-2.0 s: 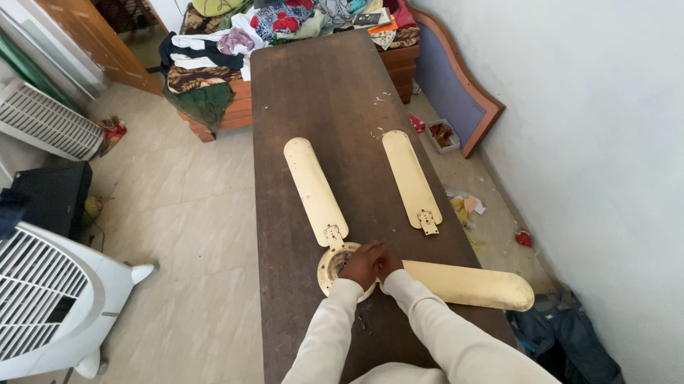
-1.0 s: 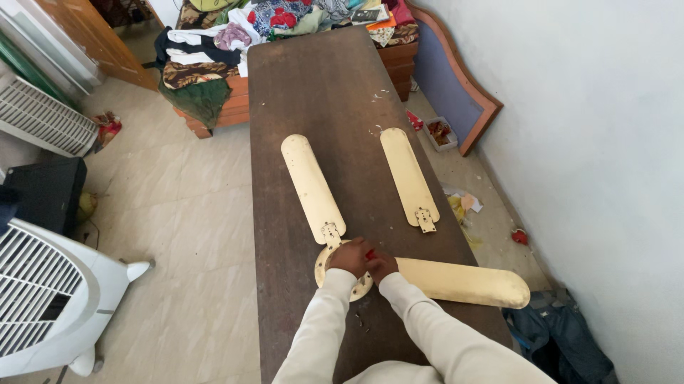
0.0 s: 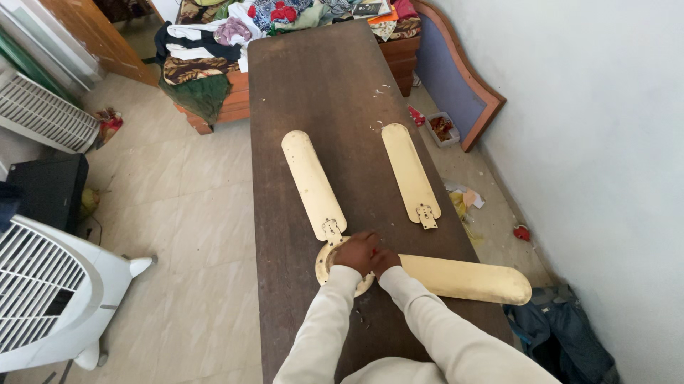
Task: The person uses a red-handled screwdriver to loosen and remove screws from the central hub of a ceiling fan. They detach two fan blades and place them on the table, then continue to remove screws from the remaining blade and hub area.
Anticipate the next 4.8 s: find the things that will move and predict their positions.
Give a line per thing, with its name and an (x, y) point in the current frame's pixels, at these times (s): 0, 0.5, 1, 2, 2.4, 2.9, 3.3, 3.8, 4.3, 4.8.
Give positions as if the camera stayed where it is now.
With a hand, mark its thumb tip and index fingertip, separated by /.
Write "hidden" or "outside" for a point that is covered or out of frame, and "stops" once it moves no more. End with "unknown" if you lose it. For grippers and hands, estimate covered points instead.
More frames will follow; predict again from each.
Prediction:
red-handled screwdriver: (375, 252) (375, 249) (375, 251) (375, 254) (373, 252) (363, 254) (348, 268) (341, 280) (343, 287) (333, 262)
small metal screw: hidden hidden hidden hidden hidden hidden (372, 280) (383, 294) (374, 300) hidden
left hand: (381, 254)/(376, 241) (381, 251)/(374, 242) (369, 258)/(378, 245) (372, 253)/(379, 242) (381, 256)/(367, 248) (370, 249)/(356, 253) (340, 262)/(335, 254) (332, 271)/(328, 261) (338, 280)/(335, 270) (333, 260)/(327, 248)
right hand: (368, 256)/(371, 254) (364, 258)/(371, 255) (369, 254)/(370, 248) (366, 255)/(371, 252) (367, 257)/(377, 261) (364, 261)/(369, 256) (369, 284)/(372, 278) (381, 295)/(383, 289) (374, 302)/(378, 297) (356, 280)/(355, 264)

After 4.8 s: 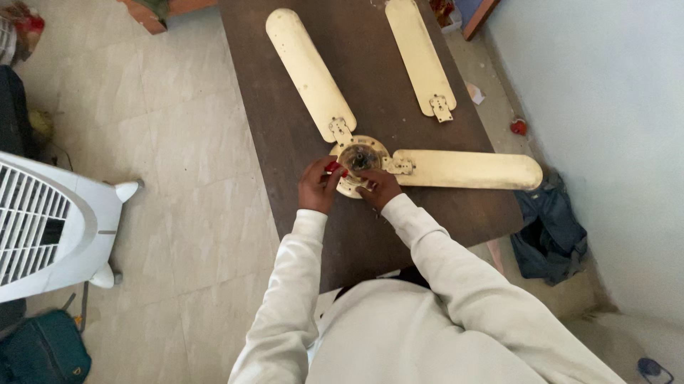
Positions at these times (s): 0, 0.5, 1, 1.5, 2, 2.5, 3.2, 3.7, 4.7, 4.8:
red-handled screwdriver: (342, 172) (339, 124) (344, 134) (342, 135) (346, 135) (345, 133) (345, 124) (345, 117) (416, 150) (421, 140)
cream fan blade: (465, 169) (465, 169) (465, 169) (465, 169) (465, 169) (465, 169) (465, 169) (467, 160) (497, 123) (487, 82)
left hand: (342, 170)/(334, 158) (341, 120)/(340, 108) (341, 121)/(344, 109) (342, 126)/(345, 111) (342, 128)/(342, 122) (348, 126)/(342, 121) (350, 122)/(338, 123) (339, 111)/(332, 106) (425, 156)/(418, 148) (433, 146)/(422, 138)
right hand: (361, 191)/(360, 175) (342, 142)/(341, 137) (343, 146)/(342, 144) (344, 147)/(343, 143) (345, 143)/(341, 135) (347, 144)/(343, 138) (380, 151)/(384, 131) (392, 156)/(397, 150) (450, 159)/(454, 154) (457, 133)/(457, 127)

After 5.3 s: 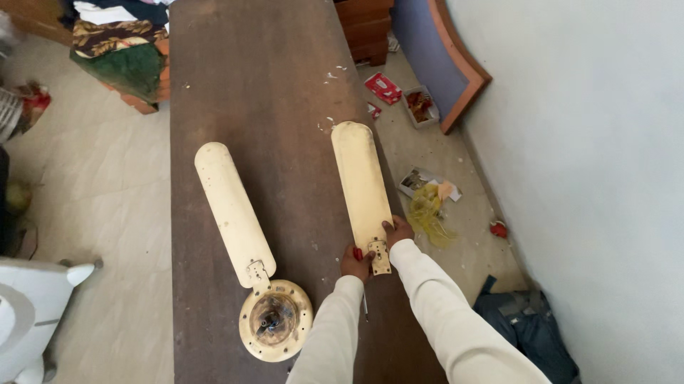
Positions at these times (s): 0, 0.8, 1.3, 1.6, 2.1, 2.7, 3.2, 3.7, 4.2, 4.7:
red-handled screwdriver: (359, 258) (320, 278) (239, 290) (253, 283) (259, 280) (252, 280) (240, 283) (250, 282) (244, 288) hidden
cream fan blade: (363, 194) (342, 210) stops
left hand: (374, 252)/(364, 251) (317, 272)/(305, 263) (217, 313)/(218, 291) (225, 300)/(233, 287) (235, 293)/(240, 281) (237, 289)/(241, 277) (240, 289)/(233, 283) (234, 288)/(243, 276) (240, 287)/(243, 273) (239, 291)/(245, 281)
right hand: (385, 221)/(389, 216) (333, 285)/(329, 273) (257, 280)/(254, 274) (272, 275)/(268, 268) (275, 276)/(271, 271) (269, 279)/(258, 266) (245, 291)/(243, 280) (256, 280)/(257, 275) (248, 297)/(251, 271) (271, 322)/(277, 304)

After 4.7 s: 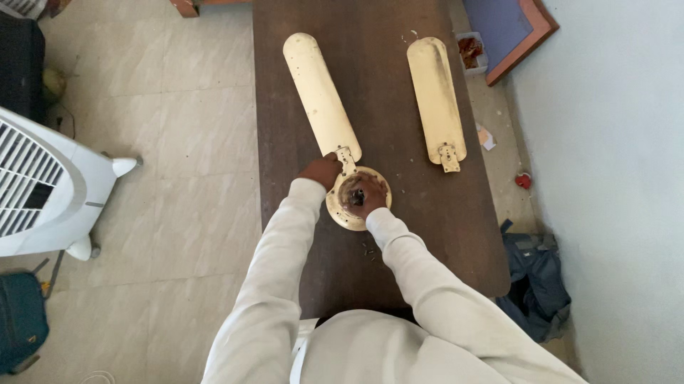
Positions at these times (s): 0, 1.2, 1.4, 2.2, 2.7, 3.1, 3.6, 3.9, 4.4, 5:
left hand: (338, 166)/(341, 160) (352, 149)/(335, 137) (344, 161)/(339, 146) (351, 176)/(346, 152) (356, 169)/(343, 165) (354, 172)/(351, 158) (355, 173)/(346, 163) (351, 168)/(342, 161) (342, 172)/(341, 159) (346, 169)/(340, 152)
right hand: (346, 207)/(354, 191) (348, 190)/(351, 183) (351, 176)/(351, 172) (336, 180)/(340, 177) (338, 178)/(343, 177) (341, 177)/(340, 180) (339, 175)/(341, 177) (345, 183)/(346, 179) (351, 189)/(347, 183) (353, 191)/(347, 184)

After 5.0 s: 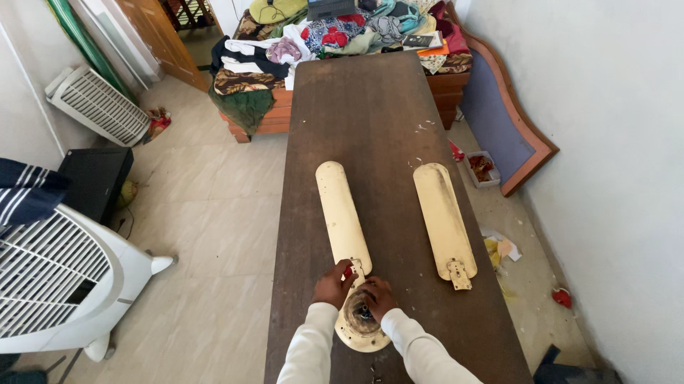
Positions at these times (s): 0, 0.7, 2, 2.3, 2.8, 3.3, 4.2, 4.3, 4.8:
left hand: (355, 274)/(350, 258) (358, 269)/(358, 255) (363, 275)/(359, 262) (365, 270)/(356, 254) (358, 268)/(361, 250) (352, 268)/(353, 244) (357, 268)/(359, 252) stops
right hand: (365, 296)/(359, 288) (364, 295)/(357, 285) (357, 292)/(361, 282) (345, 283)/(355, 278) (349, 279)/(354, 277) (346, 282)/(351, 282) (350, 281)/(352, 281) (348, 280)/(352, 280) (350, 286)/(349, 281)

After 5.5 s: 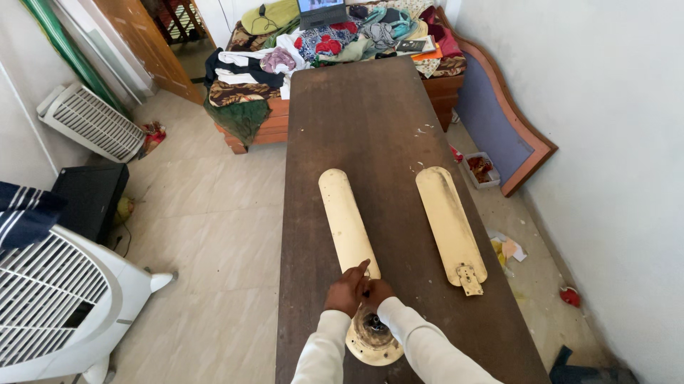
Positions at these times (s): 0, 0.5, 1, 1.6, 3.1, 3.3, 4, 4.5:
red-handled screwdriver: (363, 282) (359, 274) (359, 278) (354, 282) (330, 363) (338, 371) outside outside
small metal screw: hidden hidden hidden hidden (377, 292) (399, 311) (422, 376) (409, 369)
left hand: (364, 279)/(368, 260) (363, 276)/(357, 262) (370, 278)/(357, 273) (371, 273)/(349, 284) (309, 347)/(311, 366) (321, 354)/(324, 367) (352, 378)/outside outside
right hand: (359, 292)/(364, 292) (356, 291)/(361, 291) (360, 296)/(360, 297) (355, 285)/(363, 290) (376, 295)/(377, 292) (395, 316)/(396, 312) (419, 377)/(420, 370) outside/(412, 365)

